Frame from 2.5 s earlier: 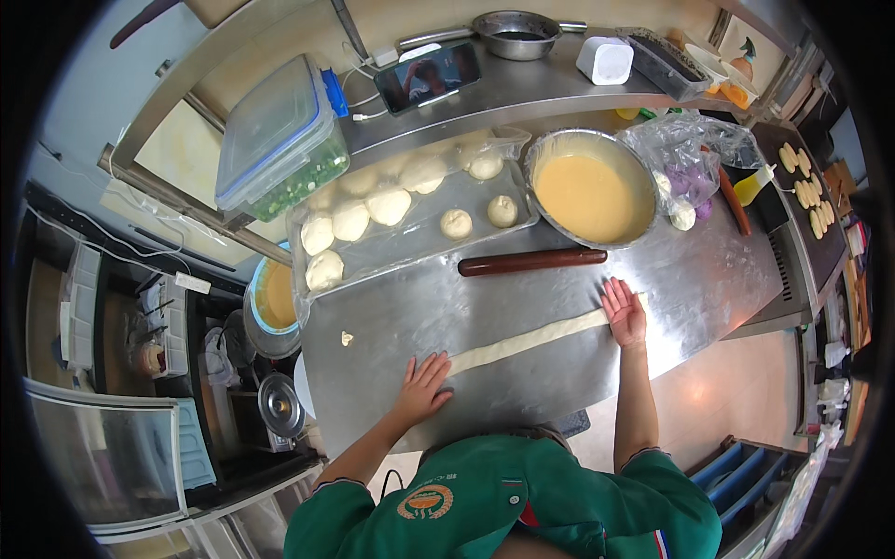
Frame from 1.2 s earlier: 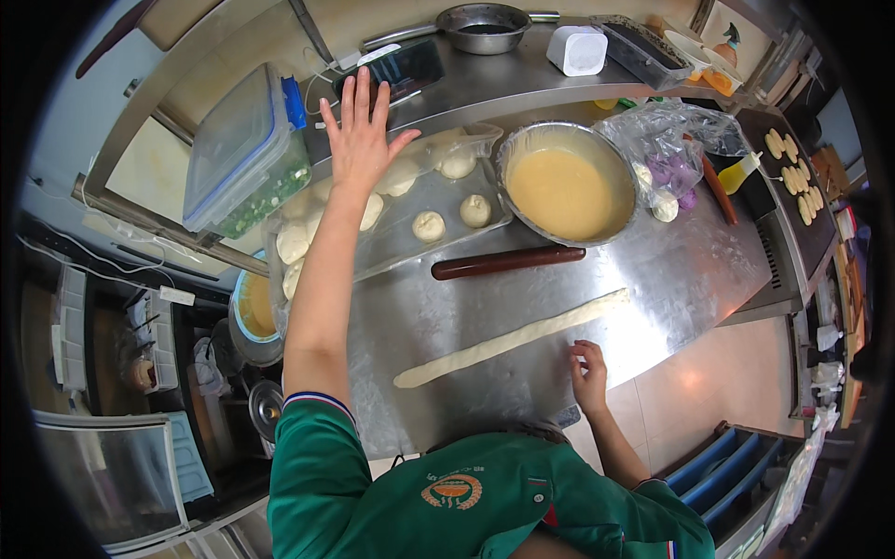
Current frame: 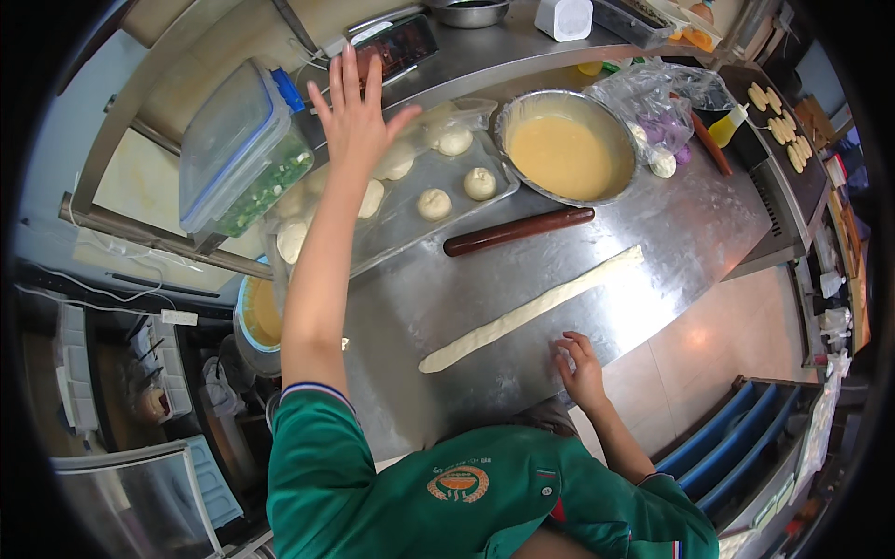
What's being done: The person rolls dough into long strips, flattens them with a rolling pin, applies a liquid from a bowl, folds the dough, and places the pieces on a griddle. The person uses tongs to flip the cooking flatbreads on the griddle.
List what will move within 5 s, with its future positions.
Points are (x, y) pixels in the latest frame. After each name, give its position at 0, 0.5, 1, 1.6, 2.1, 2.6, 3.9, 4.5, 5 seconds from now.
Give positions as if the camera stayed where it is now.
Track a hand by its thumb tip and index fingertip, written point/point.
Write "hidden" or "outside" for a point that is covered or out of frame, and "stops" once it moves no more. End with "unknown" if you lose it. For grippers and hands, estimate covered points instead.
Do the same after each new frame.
metal tongs: hidden hidden hidden hidden (847, 230) (847, 230) (847, 230) (833, 192) (814, 172)
left hand: (416, 109)/(379, 61) (452, 368)/(443, 327) (514, 318)/(513, 318) (731, 307)/(729, 306) (811, 286)/(805, 299) (832, 265)/(828, 264) (807, 283)/(800, 285) (795, 299)/(787, 307) (777, 250)/(768, 255)
right hand: (559, 357)/(560, 344) (594, 262)/(618, 236) (640, 265)/(656, 240) (767, 367)/(777, 362) (817, 299)/(827, 288) (852, 279)/(845, 265) (841, 230)/(846, 226) (837, 206)/(834, 206) (815, 171)/(812, 176)

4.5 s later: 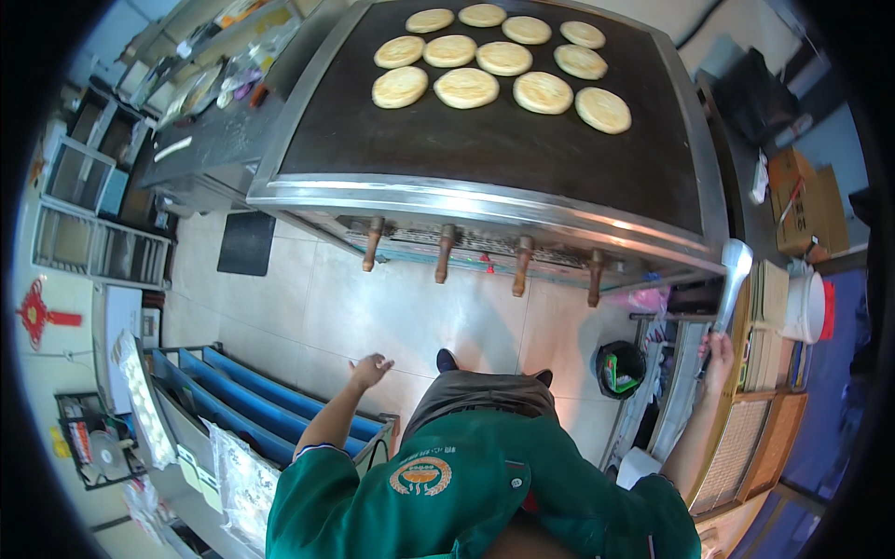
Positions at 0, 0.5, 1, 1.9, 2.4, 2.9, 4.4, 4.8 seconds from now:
metal tongs: (726, 300) (513, 136) (491, 111) (564, 118) (433, 282) (382, 269) (452, 313) (408, 112)
wire oven rack with wooden handle: (373, 240) (381, 242) (375, 253) (383, 255) (385, 320) (388, 342) (379, 340) (381, 336)
round flatbread: (466, 88) (466, 88) (462, 114) stops
round flatbread: (543, 92) (543, 92) (543, 92) (542, 83) (414, 254) (370, 234) (373, 226) (373, 226)
left hand: (393, 361)/(382, 358) (395, 261)/(380, 256) (422, 293)/(397, 274) (387, 293)/(379, 298) (370, 434)/(368, 437) (362, 457)/(366, 453) (367, 459)/(361, 457) (366, 453)/(360, 448)
right hand: (716, 338)/(712, 335) (529, 140)/(526, 156) (535, 136)/(527, 113) (574, 126)/(571, 135) (455, 313)/(459, 294) (392, 276)/(392, 283) (479, 325)/(479, 326) (415, 112)/(418, 121)

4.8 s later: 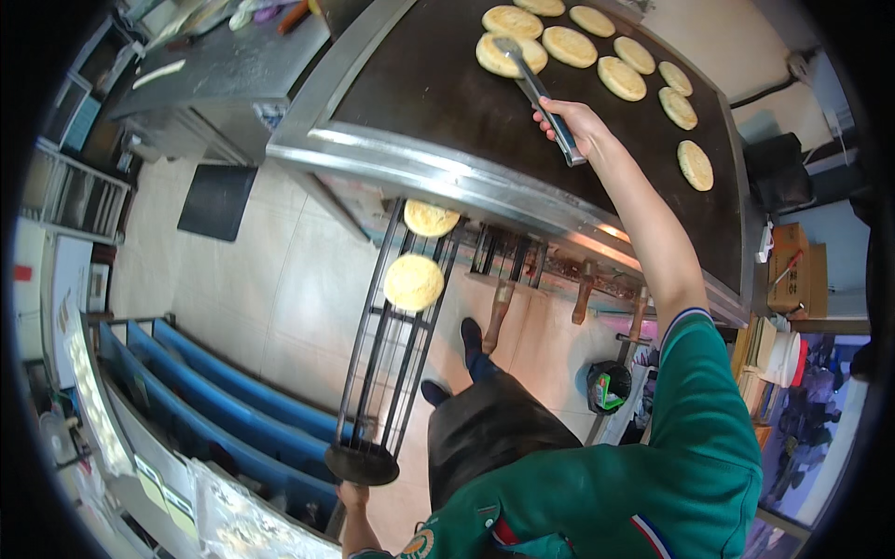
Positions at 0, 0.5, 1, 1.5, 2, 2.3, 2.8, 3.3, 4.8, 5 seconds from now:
metal tongs: (541, 101) (432, 334) (640, 288) (646, 132) (708, 203) (667, 263) (538, 327) (671, 208) (670, 208) (549, 340)
wire oven rack with wooden handle: (394, 342) (393, 334) (410, 279) (442, 244) stops
wire oven rack with wooden handle: (506, 266) (506, 266) (506, 266) (506, 266) (494, 284) (472, 338) (455, 366) (468, 334) (457, 354) (459, 350)
round flatbread: (510, 55) (405, 295) (425, 218) hidden hidden hidden hidden hidden hidden hidden
round flatbread: (621, 78) (621, 78) (621, 78) (630, 84) (642, 165) (642, 165) (642, 165) (645, 166) (544, 269) (544, 269)
round flatbread: (695, 165) (695, 165) (695, 165) (695, 165) (700, 164) (674, 234) (565, 314) (565, 314) hidden hidden
round flatbread: (677, 108) (677, 108) (677, 108) (677, 108) (677, 108) (677, 108) (677, 108) (677, 108) (658, 155) (525, 316)
left hand: (366, 471)/(356, 464) (380, 441)/(370, 446) (395, 357)/(382, 360) (448, 316)/(412, 293) (478, 348)/(467, 354) (445, 457)/(436, 463) (426, 496)/(428, 500) (440, 462)/(438, 467) (440, 464)/(431, 467) (447, 457)/(440, 465)
right hand: (540, 102)/(535, 112) (447, 351)/(443, 354) (670, 320)/(653, 318) (660, 150)/(653, 159) (714, 212)/(706, 221) (667, 300)/(657, 295) (552, 343)/(549, 346) (680, 214)/(667, 218) (672, 247)/(660, 239) (570, 356)/(562, 359)

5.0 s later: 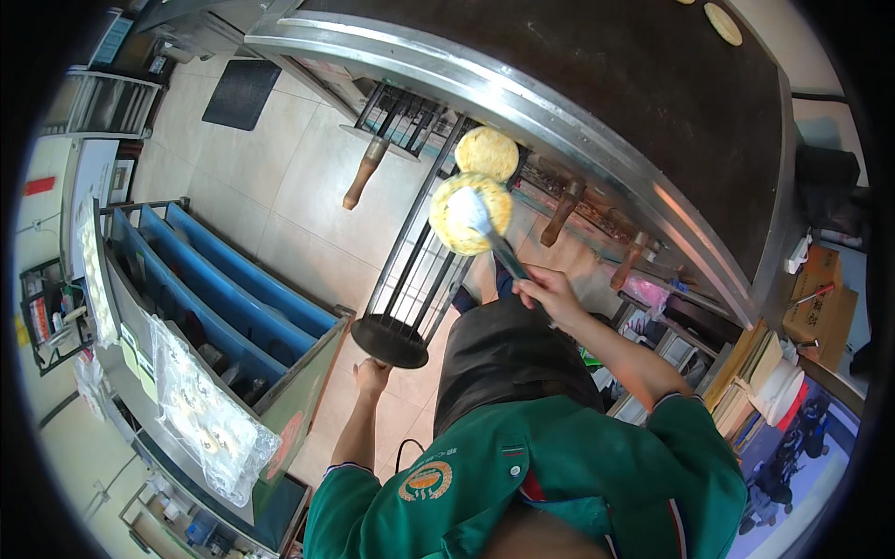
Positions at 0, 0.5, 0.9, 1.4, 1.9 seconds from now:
metal tongs: (503, 252) (615, 262) outside (695, 23) (741, 68)
wire oven rack with wooden handle: (431, 252) (452, 214) (457, 193) (441, 212) (441, 212)
round flatbread: (470, 212) (481, 157) hidden hidden hidden
round flatbread: outside outside outside (607, 196) (607, 196)
round flatbread: outside outside outside outside (616, 63)
left hand: (394, 362)/(386, 368) (423, 300)/(408, 304) (456, 236)/(434, 230) (551, 241)/(533, 230) (537, 252)/(523, 257)
right hand: (522, 277)/(515, 278) (648, 288)/(636, 287) outside/(611, 1) (698, 27)/(691, 33) (744, 67)/(736, 73)

